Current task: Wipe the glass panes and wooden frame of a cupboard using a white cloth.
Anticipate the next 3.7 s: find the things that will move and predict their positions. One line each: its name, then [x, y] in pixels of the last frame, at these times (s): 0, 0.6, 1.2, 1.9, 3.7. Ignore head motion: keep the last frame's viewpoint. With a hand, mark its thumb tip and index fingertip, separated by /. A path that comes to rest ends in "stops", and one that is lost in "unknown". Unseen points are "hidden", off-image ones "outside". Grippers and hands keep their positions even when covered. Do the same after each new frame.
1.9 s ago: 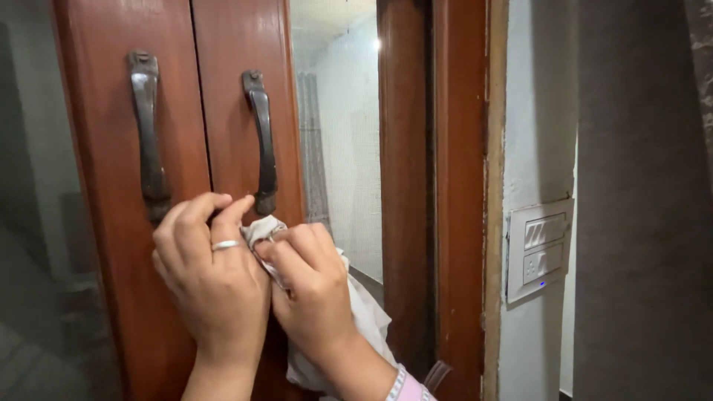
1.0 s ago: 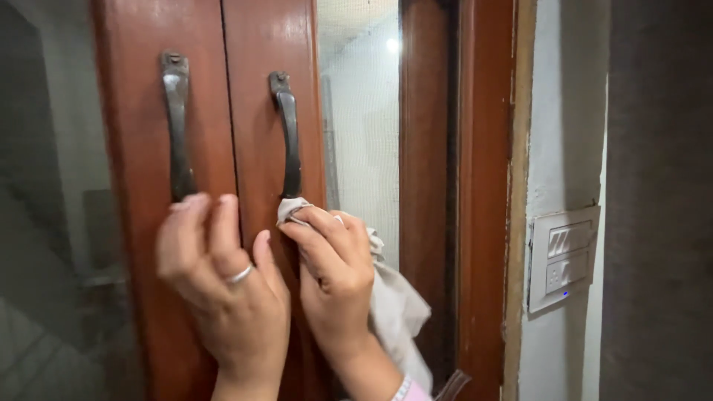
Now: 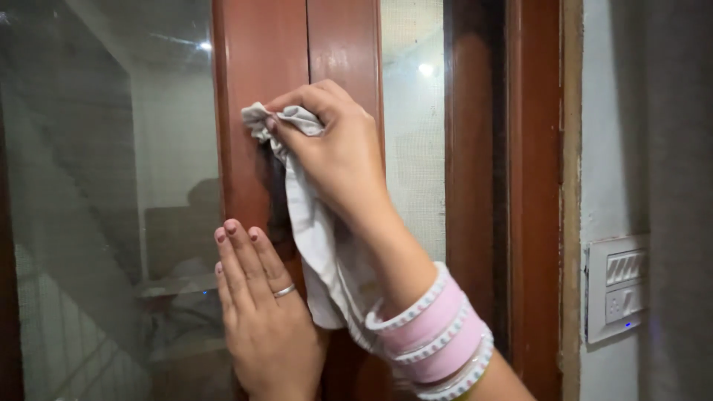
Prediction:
white cloth: [317, 228] [327, 231] [336, 258] [380, 331] [376, 321]
left hand: [298, 279]/[249, 229] [328, 299]/[239, 241] [285, 292]/[239, 244] [275, 318]/[231, 272] unknown
right hand: [269, 119]/[275, 104] [260, 122]/[279, 109] [237, 201]/[231, 191] [284, 281]/[279, 254] [372, 359]/[371, 321]

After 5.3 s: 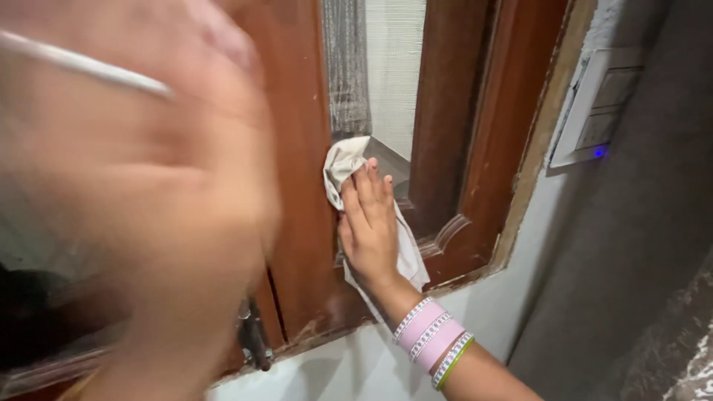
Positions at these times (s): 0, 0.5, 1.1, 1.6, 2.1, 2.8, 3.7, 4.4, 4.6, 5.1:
white cloth: [348, 178] [324, 69] outside [368, 17] [408, 118] [493, 15] outside outside outside outside
right hand: [344, 212]/[341, 177] [311, 141]/[316, 94] [347, 79]/[353, 17] [361, 99]/[361, 45] [326, 76]/[311, 16] outside outside outside outside unknown

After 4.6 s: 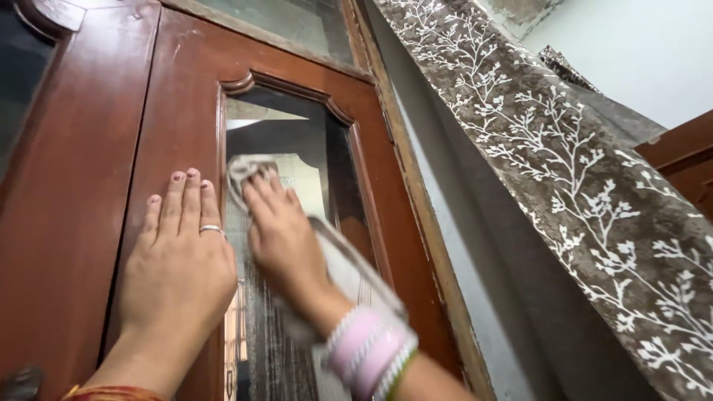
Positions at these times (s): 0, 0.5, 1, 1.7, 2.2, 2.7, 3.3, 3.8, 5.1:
white cloth: [334, 256] [306, 210] [372, 182] [411, 294] [421, 344] outside outside outside outside
left hand: [218, 233]/[197, 181] [204, 216]/[189, 167] [199, 218]/[184, 169] [218, 323]/[207, 274] unknown
right hand: [259, 223]/[251, 182] [235, 168]/[237, 133] [316, 135]/[318, 114] [358, 243]/[364, 211] [414, 391]/[424, 344] outside outside outside outside

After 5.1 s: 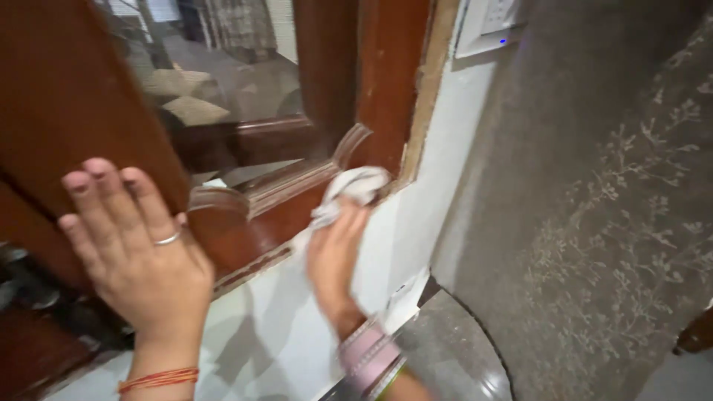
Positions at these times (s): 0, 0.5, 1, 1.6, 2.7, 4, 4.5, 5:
white cloth: [349, 192] [90, 157] [164, 296] [178, 297] outside [200, 305] [120, 217] [45, 58]
left hand: [178, 215]/[127, 166] [95, 254]/[6, 211] [37, 286]/outside [52, 290]/[7, 252] outside [74, 324]/outside [132, 284]/outside [151, 274]/outside
right hand: [327, 225]/[339, 195] [123, 235]/[96, 194] [179, 314]/[173, 298] [211, 333]/[189, 319] outside [162, 356]/[127, 333] [74, 274]/[10, 252] [57, 142]/outside

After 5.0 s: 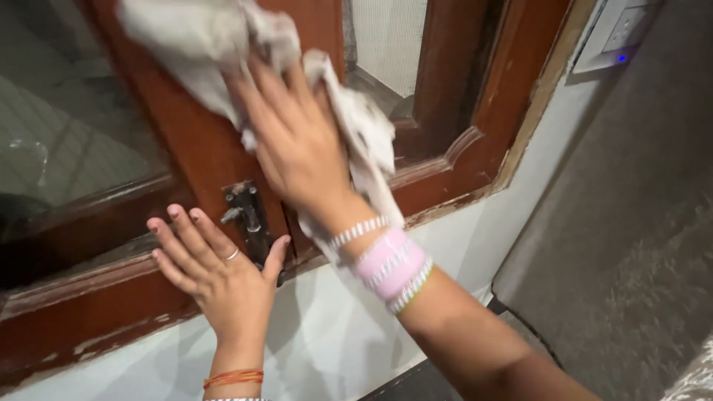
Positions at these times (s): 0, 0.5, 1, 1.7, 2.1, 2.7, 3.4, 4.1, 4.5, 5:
white cloth: [278, 67] [310, 234] [290, 156] [341, 36] [320, 130] [313, 95] [384, 72] [356, 50] [340, 175] [343, 204]
left hand: [289, 238]/[190, 212] [276, 246]/[192, 221] [276, 243]/[188, 223] [277, 241]/[193, 217] [212, 143]/[160, 78] [212, 144]/[146, 76] [219, 140]/[147, 75] [215, 132]/[140, 66] [211, 138]/[140, 74] [221, 136]/[116, 75]
right hand: [265, 126]/[242, 76] [323, 275]/[300, 247] [264, 97]/[259, 53] outside [261, 166]/[227, 148] [248, 130]/[220, 105] [322, 62]/[279, 10] [289, 31]/outside [295, 198]/[259, 179] [277, 213]/[256, 186]

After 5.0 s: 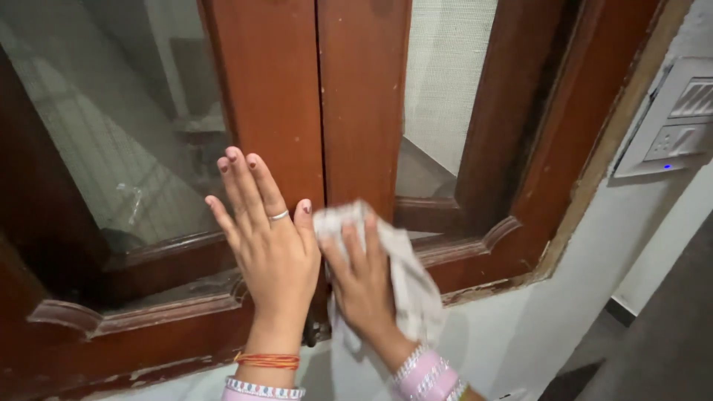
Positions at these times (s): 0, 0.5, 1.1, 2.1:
white cloth: [396, 267] [409, 116] [409, 174] [474, 272]
left hand: [306, 201]/[248, 154] [303, 204]/[247, 161] [353, 239]/[310, 194] [335, 298]/[299, 255]
right hand: [336, 268]/[323, 242] [323, 78]/[317, 23] [339, 160]/[350, 119] [448, 277]/[474, 256]

